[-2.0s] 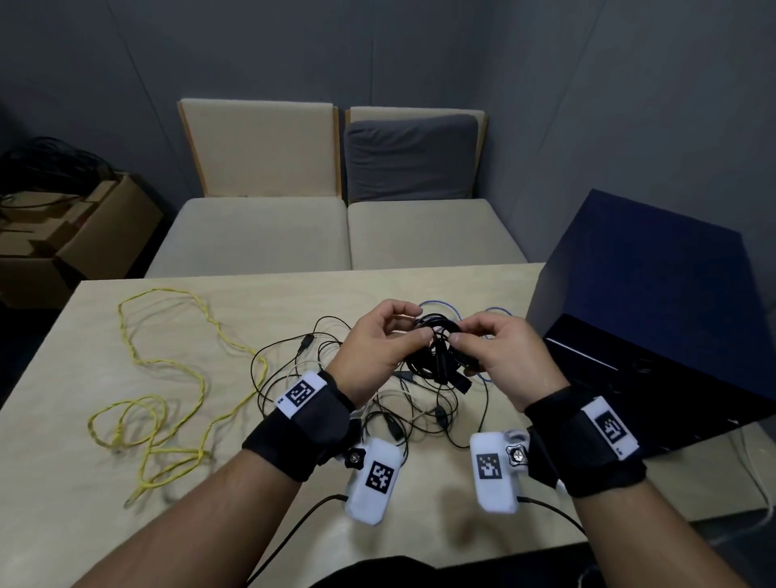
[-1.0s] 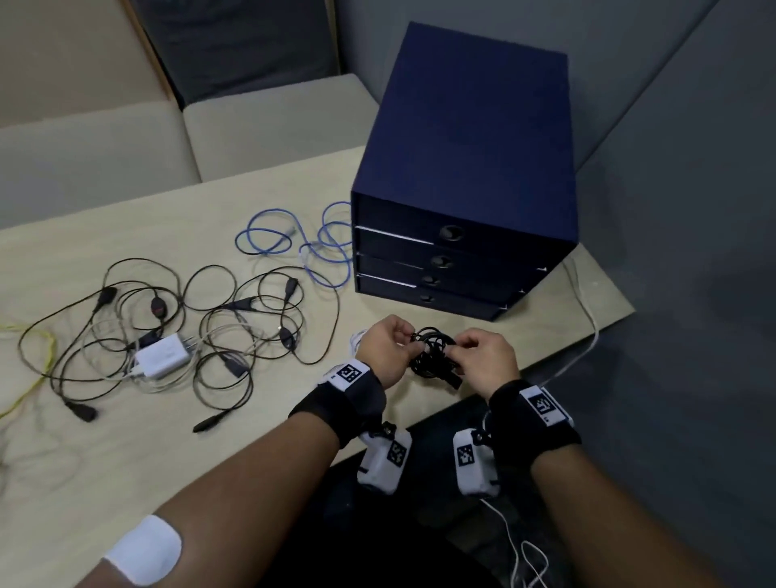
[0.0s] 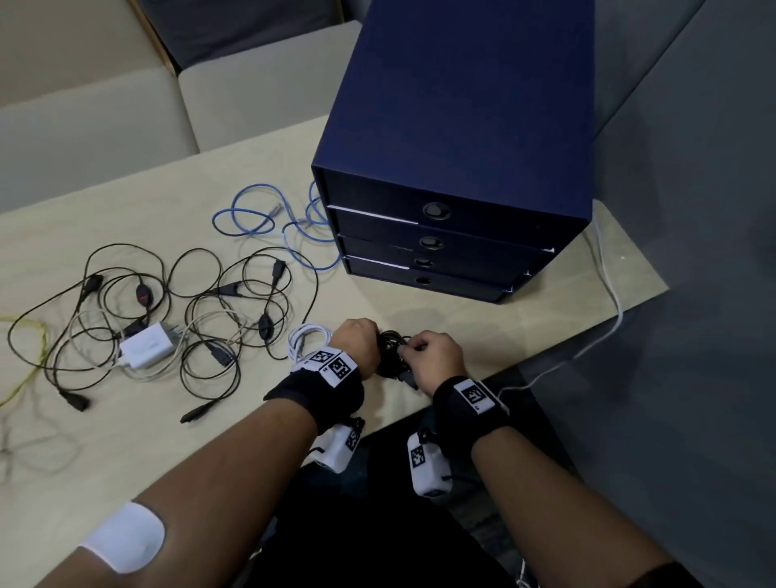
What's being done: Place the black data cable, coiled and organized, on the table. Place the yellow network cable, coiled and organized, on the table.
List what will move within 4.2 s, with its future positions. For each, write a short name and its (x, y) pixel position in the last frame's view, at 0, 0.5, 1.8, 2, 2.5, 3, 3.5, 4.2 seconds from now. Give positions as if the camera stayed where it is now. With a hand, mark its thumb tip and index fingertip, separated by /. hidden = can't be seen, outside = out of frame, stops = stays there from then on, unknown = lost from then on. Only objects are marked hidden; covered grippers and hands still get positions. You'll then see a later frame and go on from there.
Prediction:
coiled black data cable: (392, 356) (370, 360) (358, 358) stops
yellow network cable: (27, 361) (27, 361) (27, 361) (25, 364) (53, 383) outside outside outside
left hand: (376, 344)/(371, 345) (352, 341)/(352, 331) outside outside outside outside outside outside
right hand: (397, 347)/(403, 353) (381, 343)/(393, 338) (31, 431)/(34, 432) outside outside/(3, 490) outside outside outside

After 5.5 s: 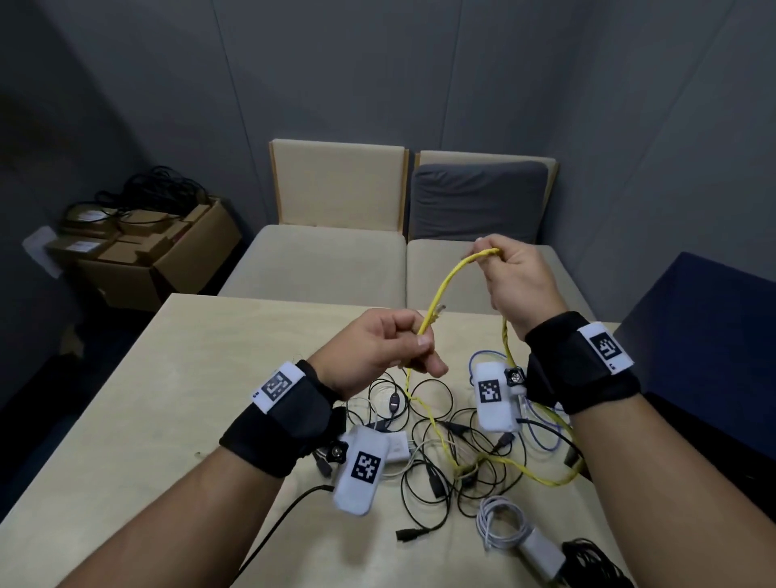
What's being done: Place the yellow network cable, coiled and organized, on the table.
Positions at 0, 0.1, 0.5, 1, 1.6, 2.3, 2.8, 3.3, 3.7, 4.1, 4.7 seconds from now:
yellow network cable: (458, 269) (459, 278) (423, 282) (383, 298) (417, 289) (423, 298) (383, 281) (352, 259) (401, 296) (425, 314) (353, 247)
left hand: (433, 339)/(433, 346) (435, 342)/(435, 350) (432, 286)/(437, 259) (387, 278)/(373, 237) (406, 281)/(421, 311) (405, 280)/(450, 284) (373, 250)/(377, 230) (338, 235)/(358, 231) (398, 286)/(418, 293) (406, 275)/(416, 306) (307, 220)/(325, 223)
right hand: (480, 239)/(467, 263) (479, 243)/(464, 271) (436, 313)/(433, 318) (403, 368)/(409, 360) (421, 276)/(442, 275) (433, 255)/(435, 289) (405, 348)/(422, 362) (387, 389)/(395, 397) (418, 285)/(427, 294) (424, 266)/(442, 285) (447, 319)/(445, 341)

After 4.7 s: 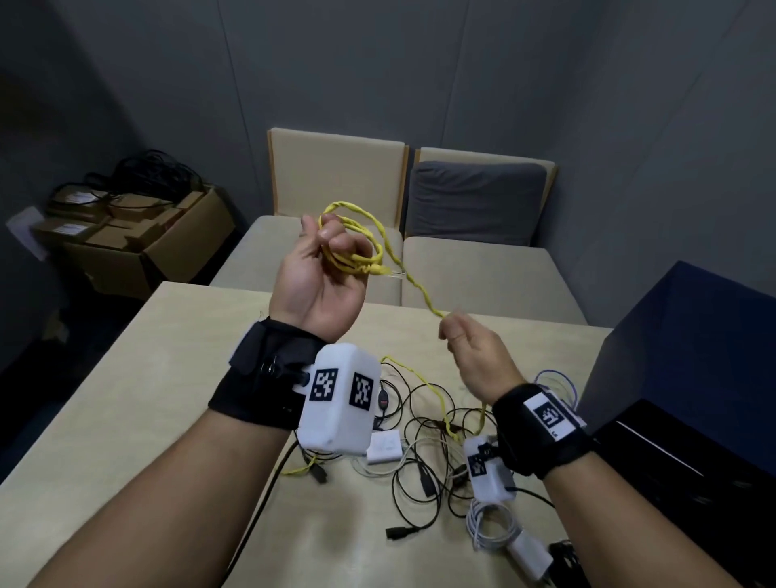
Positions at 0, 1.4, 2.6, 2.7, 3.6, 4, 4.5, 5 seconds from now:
yellow network cable: (355, 242) (417, 287) (314, 235) (327, 241) (377, 252) (341, 220) (359, 258) (394, 305)
left hand: (310, 213)/(330, 217) (416, 277)/(439, 296) (345, 260)/(346, 233) (354, 269)/(355, 254) (370, 244)/(396, 224) (311, 208)/(344, 193) (344, 221)/(350, 253) (428, 290)/(418, 316)
right hand: (447, 320)/(444, 342) (441, 247)/(442, 262) (437, 311)/(418, 298) (441, 288)/(421, 275) (440, 297)/(445, 301) (427, 341)/(433, 338) (475, 296)/(464, 309) (413, 294)/(396, 264)

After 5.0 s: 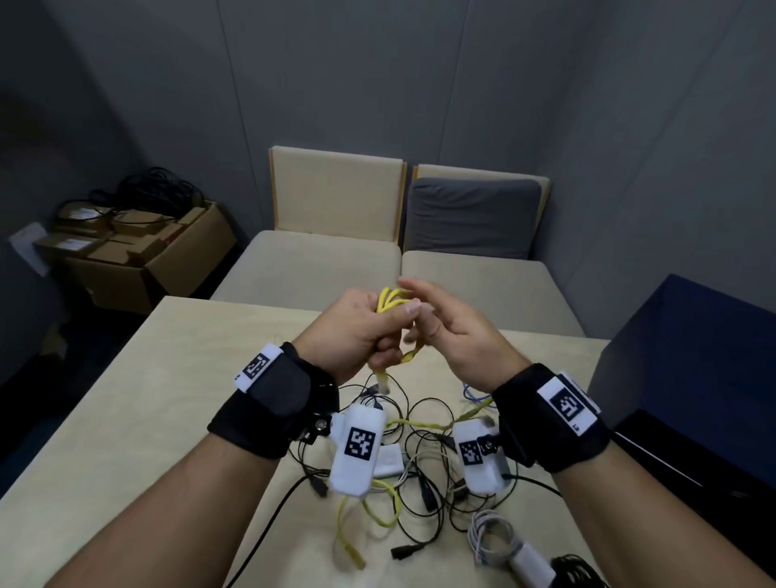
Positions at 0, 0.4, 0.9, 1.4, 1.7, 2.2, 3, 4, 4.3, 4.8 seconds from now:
yellow network cable: (395, 318) (395, 328) (386, 316) (386, 333) (382, 322) (319, 254) (400, 314) (402, 321) (399, 327) (340, 270)
left hand: (427, 304)/(418, 328) (412, 329)/(419, 301) (394, 290)/(397, 275) (374, 290)/(384, 318) (349, 262)/(380, 309) (279, 225)/(304, 226) (374, 260)/(412, 321) (404, 286)/(406, 269) (364, 258)/(395, 278) (299, 226)/(316, 243)
right hand: (414, 307)/(396, 279) (418, 283)/(423, 303) (404, 286)/(393, 290) (396, 300)/(388, 314) (418, 298)/(398, 306) (400, 394)/(413, 404) (426, 272)/(427, 286) (408, 285)/(415, 305) (427, 295)/(403, 293) (379, 397)/(373, 369)

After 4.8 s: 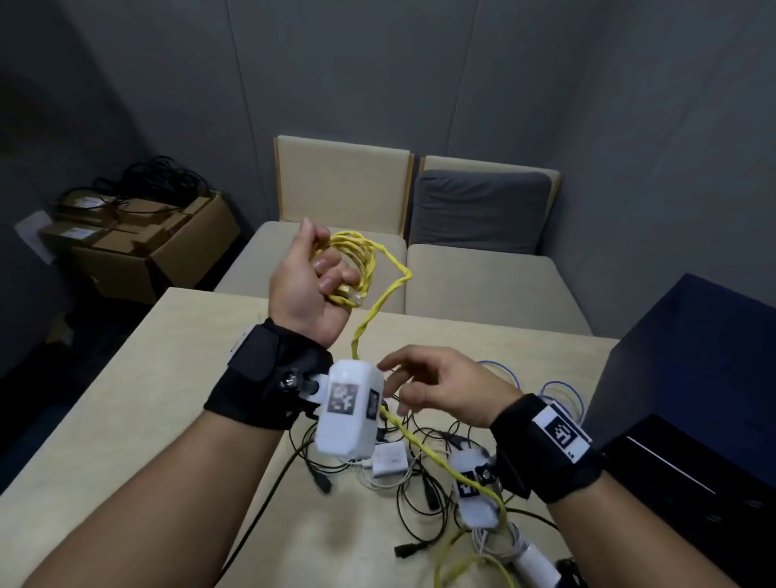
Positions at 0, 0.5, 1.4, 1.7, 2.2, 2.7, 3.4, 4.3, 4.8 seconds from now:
yellow network cable: (348, 267) (348, 279) (364, 288) (323, 276) (322, 266) (385, 278) (305, 235) (363, 289) (333, 246)
left hand: (306, 219)/(324, 239) (316, 243)/(327, 250) (357, 262)/(371, 265) (288, 261)/(301, 247) (280, 252)/(297, 241) (363, 239)/(372, 226) (349, 239)/(343, 220) (348, 247)/(357, 228) (351, 237)/(333, 209)
right hand: (387, 399)/(381, 369) (408, 351)/(409, 366) (393, 356)/(388, 325) (421, 359)/(404, 357) (374, 406)/(367, 381) (428, 290)/(424, 293) (370, 343)/(351, 323) (448, 287)/(445, 306) (368, 388)/(365, 351)

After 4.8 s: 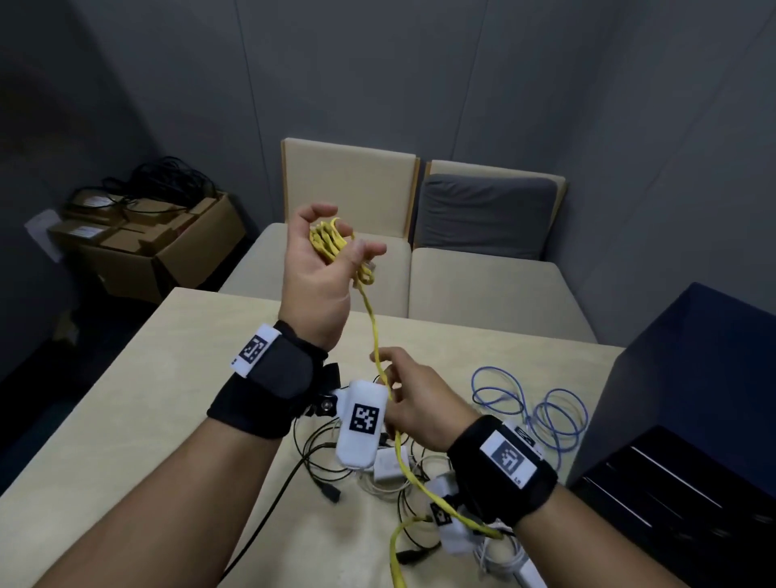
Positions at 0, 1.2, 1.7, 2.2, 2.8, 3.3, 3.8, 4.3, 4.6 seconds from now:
yellow network cable: (339, 251) (366, 335) (332, 279) (373, 316) (381, 326) (409, 345) (417, 348) (379, 323) (400, 313)
left hand: (358, 242)/(341, 215) (358, 286)/(378, 286) (329, 261)/(304, 245) (394, 322)/(398, 293) (382, 308)/(376, 282) (412, 325)/(407, 296) (409, 325)/(441, 303) (367, 308)/(365, 283) (384, 300)/(386, 271)
right hand: (372, 393)/(369, 356) (426, 318)/(431, 337) (383, 362)/(375, 366) (392, 320)/(378, 326) (455, 333)/(431, 291) (415, 337)/(430, 317) (424, 319)/(431, 315) (477, 292)/(462, 304) (428, 315)/(409, 312)

